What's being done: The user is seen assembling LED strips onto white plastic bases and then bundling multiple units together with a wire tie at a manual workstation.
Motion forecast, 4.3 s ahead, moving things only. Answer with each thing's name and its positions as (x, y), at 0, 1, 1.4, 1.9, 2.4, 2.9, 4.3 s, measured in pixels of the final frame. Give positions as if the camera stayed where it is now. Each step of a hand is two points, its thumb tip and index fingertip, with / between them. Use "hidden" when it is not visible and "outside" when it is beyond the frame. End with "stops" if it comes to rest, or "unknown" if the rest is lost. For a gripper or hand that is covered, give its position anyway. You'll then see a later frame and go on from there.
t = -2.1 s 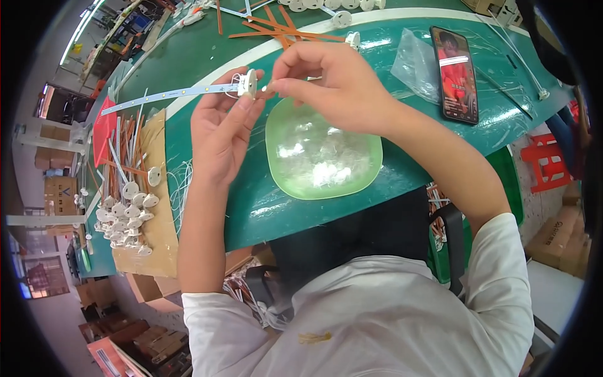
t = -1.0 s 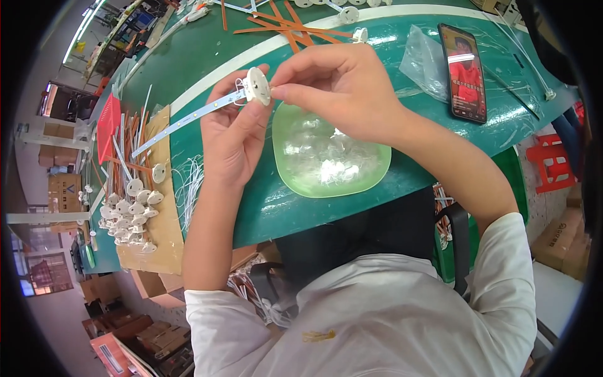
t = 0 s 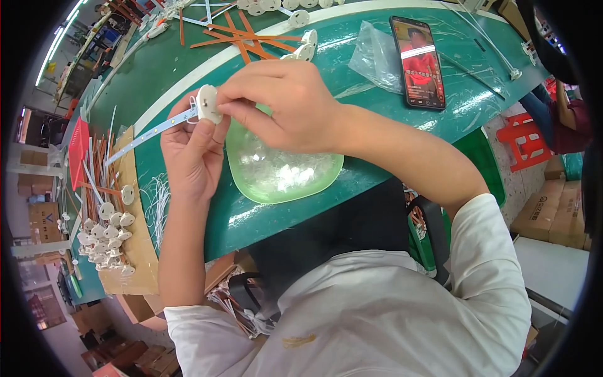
LED strip with white round base: (168, 124) (84, 128) (91, 188) hidden hidden hidden hidden
LED strip with white round base: (278, 38) hidden hidden hidden (284, 44) (264, 6) (176, 56)
left hand: (207, 122)/(200, 91) (135, 121)/(133, 116) (95, 210)/(89, 216) (188, 102)/(175, 97) (218, 84)/(222, 95) (217, 89)/(217, 93) (222, 106)/(241, 73)
right hand: (231, 109)/(227, 103) (267, 50)/(264, 52) (262, 53)/(260, 53) (296, 34)/(298, 47) (300, 50)/(307, 41) (288, 21)/(290, 20) (253, 93)/(240, 82)

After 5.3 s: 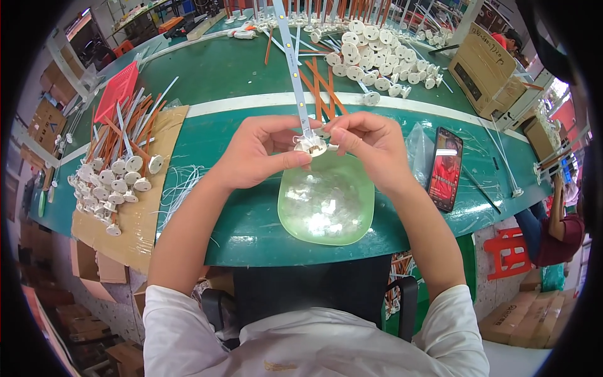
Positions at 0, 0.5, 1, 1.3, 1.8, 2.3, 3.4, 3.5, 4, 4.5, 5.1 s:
LED strip with white round base: (296, 80) (335, 89) (313, 80) (268, 66) (201, 62) (268, 87) (252, 91) (253, 92) (253, 92) (252, 96) (243, 136)
small clear plastic tab: hidden hidden hidden hidden hidden hidden (304, 176) (309, 179) (302, 168) (312, 139) (316, 135)
left hand: (313, 160)/(322, 126) (314, 163)/(323, 133) (304, 148)/(312, 124) (282, 113)/(282, 96) (219, 77)/(232, 77) (286, 122)/(302, 110) (284, 113)/(293, 110) (284, 114)/(293, 110) (287, 113)/(294, 110) (287, 119)/(295, 110) (296, 133)/(299, 105)
right hand: (335, 138)/(332, 131) (328, 145)/(325, 142) (369, 101)/(366, 99) (381, 100)/(386, 87) (338, 127)/(341, 113) (323, 209)/(325, 201) (314, 179)/(310, 179) (318, 183)/(310, 180) (316, 174)/(313, 165) (320, 148)/(321, 143) (330, 141)/(330, 133)

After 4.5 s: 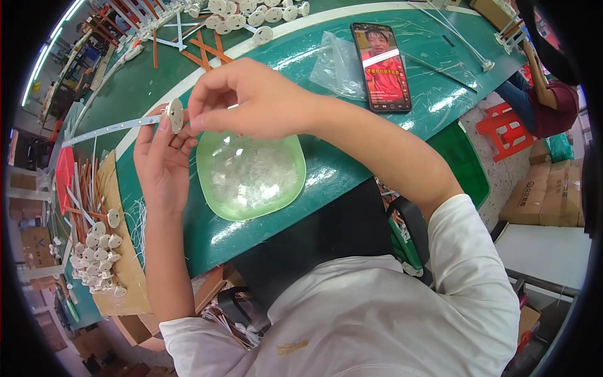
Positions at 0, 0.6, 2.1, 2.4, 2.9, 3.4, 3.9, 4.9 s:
LED strip with white round base: (124, 125) (136, 163) (138, 164) (142, 157) (136, 157) (63, 209) hidden hidden
LED strip with white round base: (204, 52) (204, 52) (204, 52) (204, 52) (204, 52) (204, 52) (204, 52) (176, 68)
left hand: (163, 120)/(173, 103) (172, 130)/(171, 98) (169, 133)/(169, 107) (178, 127)/(179, 104) (180, 129)/(179, 107) (65, 187)/(65, 195) (78, 195)/(68, 196) (167, 109)/(183, 113)
right hand: (201, 127)/(203, 121) (201, 116)/(196, 109) (198, 119)/(196, 116) (203, 116)/(197, 113) (199, 122)/(196, 118) (205, 85)/(204, 78) (214, 86)/(216, 81) (199, 101)/(204, 79)

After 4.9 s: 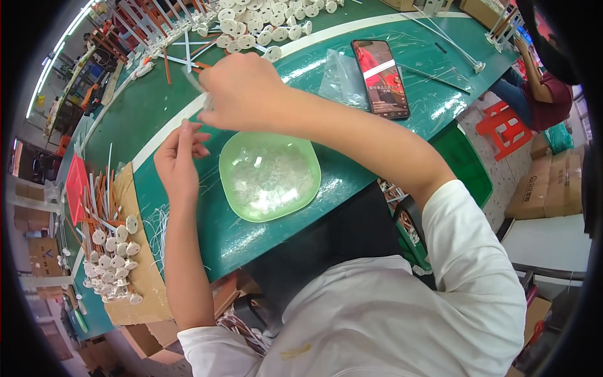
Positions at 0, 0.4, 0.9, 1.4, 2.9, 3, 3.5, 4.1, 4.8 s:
LED strip with white round base: (198, 85) (166, 122) (163, 111) (149, 114) (154, 124) (155, 124) (154, 126) (154, 126) (154, 160)
small clear plastic tab: hidden hidden hidden hidden hidden hidden hidden (224, 164) (208, 139)
left hand: (190, 123)/(203, 127) (204, 145)/(214, 127) (201, 154)/(207, 132) (177, 145)/(181, 128) (190, 142)/(190, 127) (193, 142)/(192, 127) (190, 141)/(191, 125) (188, 141)/(190, 124) (198, 149)/(190, 121)
right hand: (220, 116)/(223, 96) (223, 151)/(212, 132) (223, 139)/(212, 135) (220, 146)/(214, 135) (253, 185)/(247, 180) (257, 189)/(251, 183) (237, 162)/(232, 163) (235, 164)/(234, 163) (223, 135)/(214, 131)

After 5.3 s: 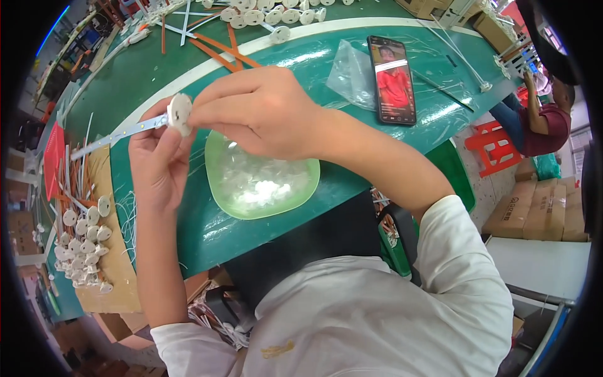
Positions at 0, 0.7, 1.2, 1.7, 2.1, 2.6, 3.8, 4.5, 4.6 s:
LED strip with white round base: (132, 130) (133, 135) (123, 137) (127, 138) (130, 138) (137, 138) (140, 142) (142, 124) (145, 121)
small clear plastic tab: (189, 122) (204, 111) (253, 31) (204, 96) (199, 111) (200, 112) hidden hidden hidden
left hand: (174, 123)/(170, 96) (171, 133)/(177, 95) (160, 129)/(163, 95) (168, 126)/(170, 95) (175, 126)/(177, 94) (178, 126)/(182, 97) (166, 131)/(176, 110) (162, 121)/(179, 94) (165, 119)/(181, 92)
right hand: (212, 127)/(200, 123) (222, 105)/(217, 98) (258, 42)/(258, 35) (223, 88)/(219, 81) (217, 108)/(212, 103) (218, 107)/(213, 100) (206, 131)/(201, 125) (236, 53)/(236, 48) (240, 46)/(244, 39)

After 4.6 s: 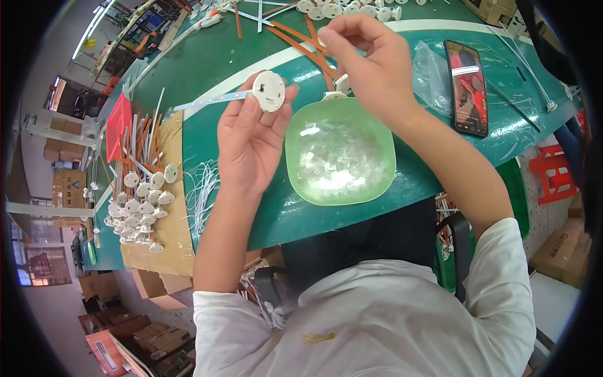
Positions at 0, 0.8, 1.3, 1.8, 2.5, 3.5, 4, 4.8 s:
LED strip with white round base: (226, 97) (257, 63) (230, 52) (105, 153) hidden hidden hidden hidden
orange-backed LED strip with white base: (306, 53) (306, 53) (306, 53) (306, 53) (304, 45) (291, 53) (237, 58) (246, 51)
left hand: (248, 97)/(263, 74) (257, 124)/(270, 63) (234, 88)/(227, 55) (110, 177)/(112, 166) (251, 74)/(256, 72) (301, 96)/(299, 88) (276, 87)/(304, 84) (231, 89)/(264, 75)
right hand: (324, 38)/(327, 32) (321, 34)/(311, 38) (353, 25)/(360, 34) (322, 50)/(335, 50) (336, 86)/(325, 82) (311, 82)/(305, 72) (306, 99)/(297, 86) (298, 95)/(273, 85)

